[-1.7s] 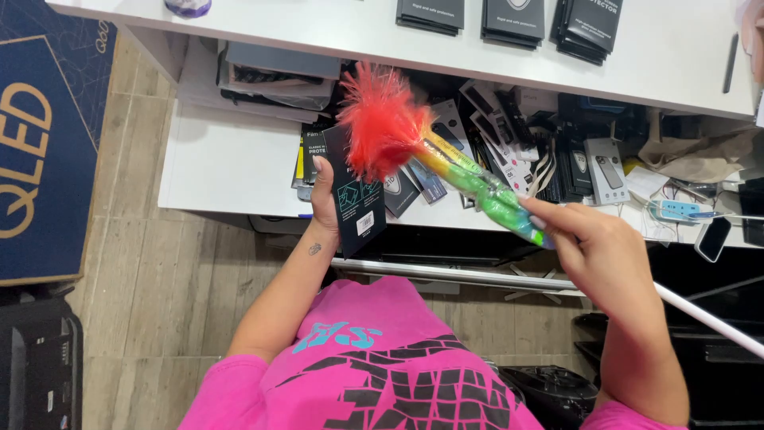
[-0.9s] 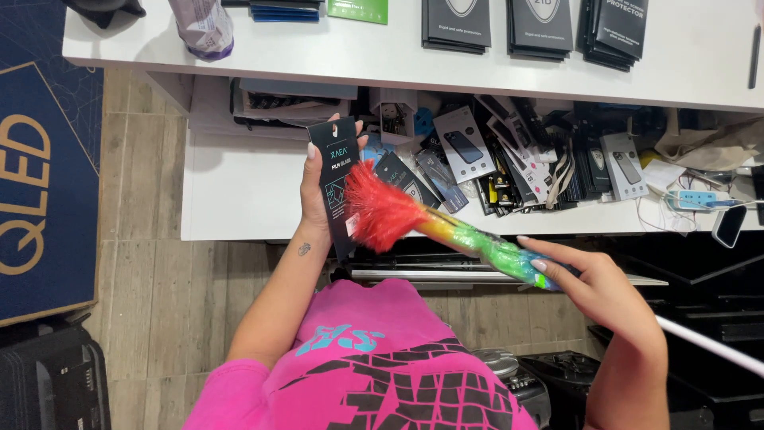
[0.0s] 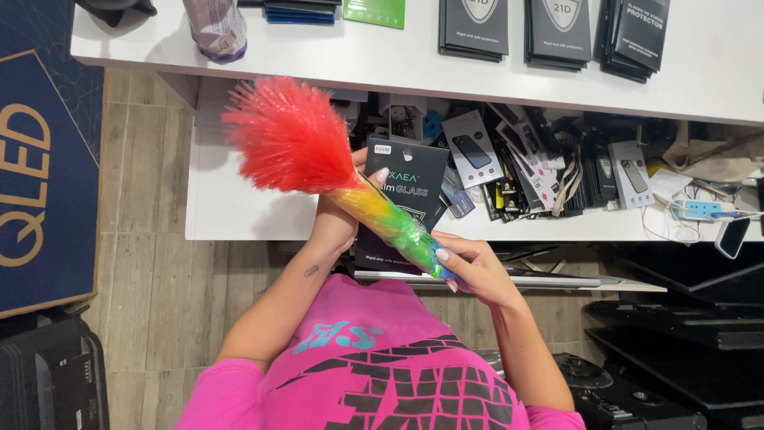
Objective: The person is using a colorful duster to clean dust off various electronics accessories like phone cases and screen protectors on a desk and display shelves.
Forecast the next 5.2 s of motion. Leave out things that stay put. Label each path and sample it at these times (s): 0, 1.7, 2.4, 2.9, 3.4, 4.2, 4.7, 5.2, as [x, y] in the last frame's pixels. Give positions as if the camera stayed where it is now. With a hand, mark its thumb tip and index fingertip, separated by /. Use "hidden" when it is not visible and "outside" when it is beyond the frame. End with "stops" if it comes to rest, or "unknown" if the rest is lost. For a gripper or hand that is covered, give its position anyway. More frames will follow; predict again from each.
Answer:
rainbow duster with white handle: [394, 227] [583, 244] [574, 259] [569, 259] [569, 272] [575, 282] [501, 291] [526, 287]
black 21D screen protector package: [424, 194] [424, 194] [424, 194] [424, 194] [431, 203] [412, 170] [525, 289] [515, 311]
right hand: [436, 253]/[423, 236] [576, 293]/[562, 279] [570, 303]/[556, 291] [566, 305]/[553, 293] [564, 320]/[551, 306] [579, 324]/[565, 308] [535, 320]/[523, 306] [546, 330]/[531, 326]

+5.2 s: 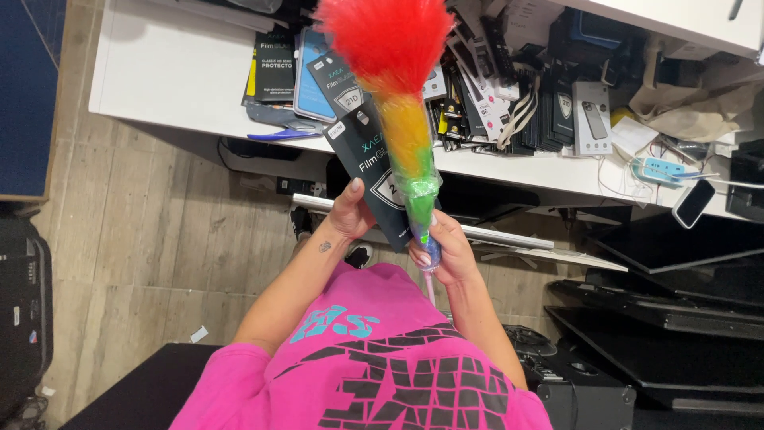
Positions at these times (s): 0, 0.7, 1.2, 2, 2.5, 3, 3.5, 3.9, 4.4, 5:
rainbow duster with white handle: [415, 173] [476, 209] [482, 200] [489, 237] [504, 213] [496, 212] [473, 236] [473, 242] [473, 232] [491, 223]
black 21D screen protector package: [376, 173] [353, 197] [351, 196] [335, 194] [342, 195] [343, 196] [353, 178] [355, 167] [353, 170] [354, 159]
left hand: [359, 182]/[390, 156] [315, 158]/[383, 161] [319, 181]/[372, 161] [301, 167]/[369, 160] [308, 165]/[361, 156] [313, 161]/[365, 157] [330, 170]/[387, 162] [318, 149]/[377, 152] [317, 140]/[373, 136] [318, 134]/[376, 136]
right hand: [430, 222]/[416, 217] [531, 246]/[506, 228] [540, 240]/[510, 219] [572, 260]/[534, 236] [571, 255]/[533, 238] [571, 258]/[525, 237] [552, 263]/[503, 247] [546, 270]/[501, 251] [544, 259]/[506, 239] [564, 252]/[534, 229]

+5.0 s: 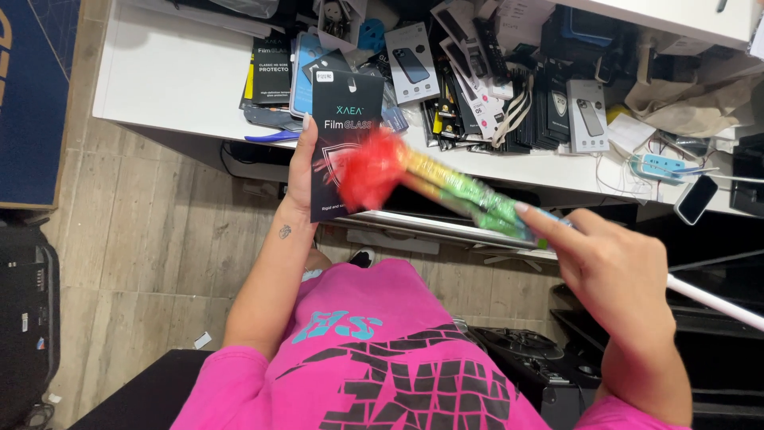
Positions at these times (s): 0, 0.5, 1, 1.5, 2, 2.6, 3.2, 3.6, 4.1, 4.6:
rainbow duster with white handle: [483, 205] [468, 220] [510, 176] [504, 177] [487, 195] [473, 213] [467, 219] [480, 205] [467, 234] [474, 229]
left hand: [309, 118]/[368, 122] [320, 122]/[379, 123] [322, 126]/[381, 128] [333, 126]/[374, 124] [327, 124]/[369, 116] [326, 123]/[377, 125] [321, 116]/[370, 118] [310, 114]/[374, 115] stops
right hand: [557, 232]/[525, 210] [542, 234]/[507, 213] [589, 194]/[555, 180] [572, 197]/[543, 182] [557, 206]/[528, 190] [557, 239]/[508, 216] [544, 236]/[504, 213] [548, 244]/[506, 219] [557, 253]/[508, 232] [555, 254]/[510, 233]

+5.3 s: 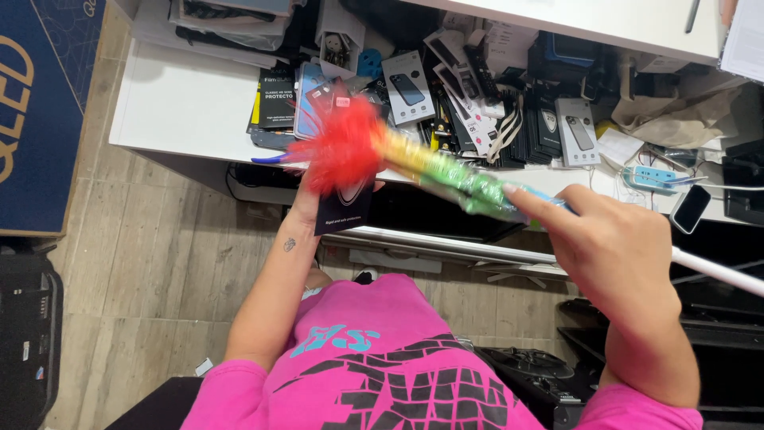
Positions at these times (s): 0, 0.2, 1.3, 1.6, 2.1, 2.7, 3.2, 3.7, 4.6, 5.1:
rainbow duster with white handle: [475, 186] [478, 206] [457, 241] [459, 208] [506, 175] [372, 200] [332, 287] [428, 236] [450, 241] [439, 255]
black 21D screen protector package: [346, 167] [349, 163] [344, 153] [345, 150] [329, 155] [381, 165] [366, 175] [341, 169] [337, 167] [341, 159]
left hand: [323, 140]/[379, 142] [328, 138]/[364, 125] [314, 129]/[370, 135] [312, 128]/[366, 134] [297, 125]/[356, 122] [375, 165]/[350, 148] [358, 171]/[383, 154] [312, 164]/[352, 149] [310, 163]/[352, 155] [315, 161]/[359, 149]
right hand: [564, 208]/[516, 194] [556, 217]/[518, 200] [545, 242]/[494, 227] [536, 237]/[488, 218] [528, 206]/[512, 192] [413, 225]/[411, 209] [379, 277]/[359, 268] [476, 246]/[458, 225] [509, 253]/[479, 234] [512, 271]/[475, 253]

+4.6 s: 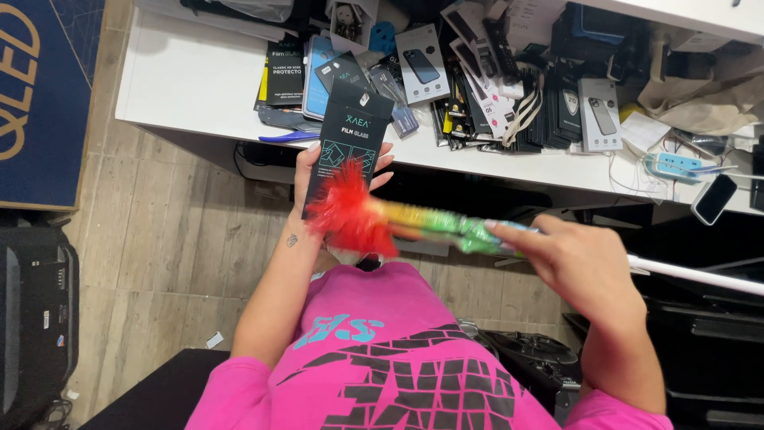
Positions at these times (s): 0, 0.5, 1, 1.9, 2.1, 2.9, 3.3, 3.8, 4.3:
rainbow duster with white handle: [463, 231] [451, 244] [460, 230] [497, 181] [506, 182] [498, 180] [471, 223] [477, 247] [468, 157]
black 21D screen protector package: [349, 150] [353, 142] [357, 140] [360, 165] [364, 154] [355, 161] [362, 142] [354, 136] [337, 122]
left hand: [321, 145]/[364, 138] [326, 144]/[371, 132] [332, 147]/[377, 137] [350, 145]/[380, 139] [348, 144]/[374, 139] [345, 139]/[372, 136] [341, 142]/[377, 132] [348, 133]/[338, 120] [316, 102]/[329, 109]
right hand: [524, 245]/[494, 224] [527, 264]/[490, 244] [532, 251]/[493, 231] [562, 203]/[534, 185] [566, 207]/[540, 188] [570, 210]/[532, 192] [543, 243]/[503, 224] [526, 260]/[502, 241] [510, 194]/[491, 170]

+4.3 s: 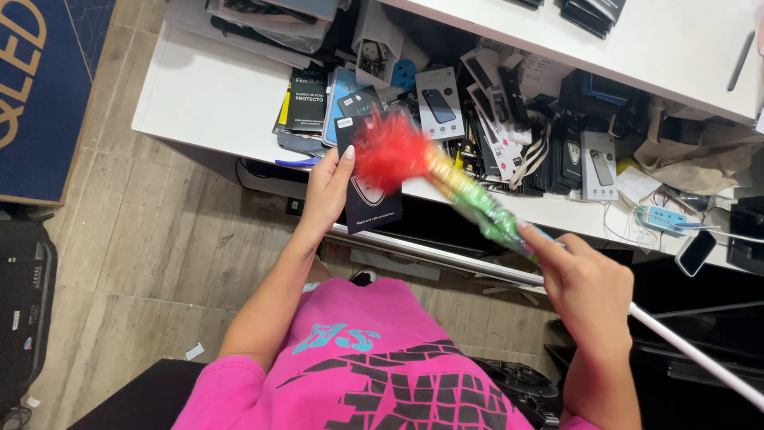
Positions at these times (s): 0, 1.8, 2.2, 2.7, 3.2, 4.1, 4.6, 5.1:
rainbow duster with white handle: [492, 216] [413, 230] [420, 233] [415, 253] [422, 254] [452, 275] [490, 308] [513, 281]
black 21D screen protector package: [362, 105] [362, 105] [362, 105] [362, 105] [373, 100] [399, 151] [414, 209] [428, 236]
left hand: [351, 151]/[360, 155] outside [345, 71]/[332, 79] [356, 122]/[341, 93] [365, 84]/[355, 88] [386, 108]/[383, 116] [403, 166]/[400, 172] [404, 195]/[408, 202]
right hand: [530, 257]/[514, 232] [431, 245]/[426, 235] [438, 249]/[432, 239] [426, 267]/[426, 258] [434, 273]/[434, 261] [488, 302]/[472, 279] [528, 333]/[512, 308] [551, 311]/[534, 291]

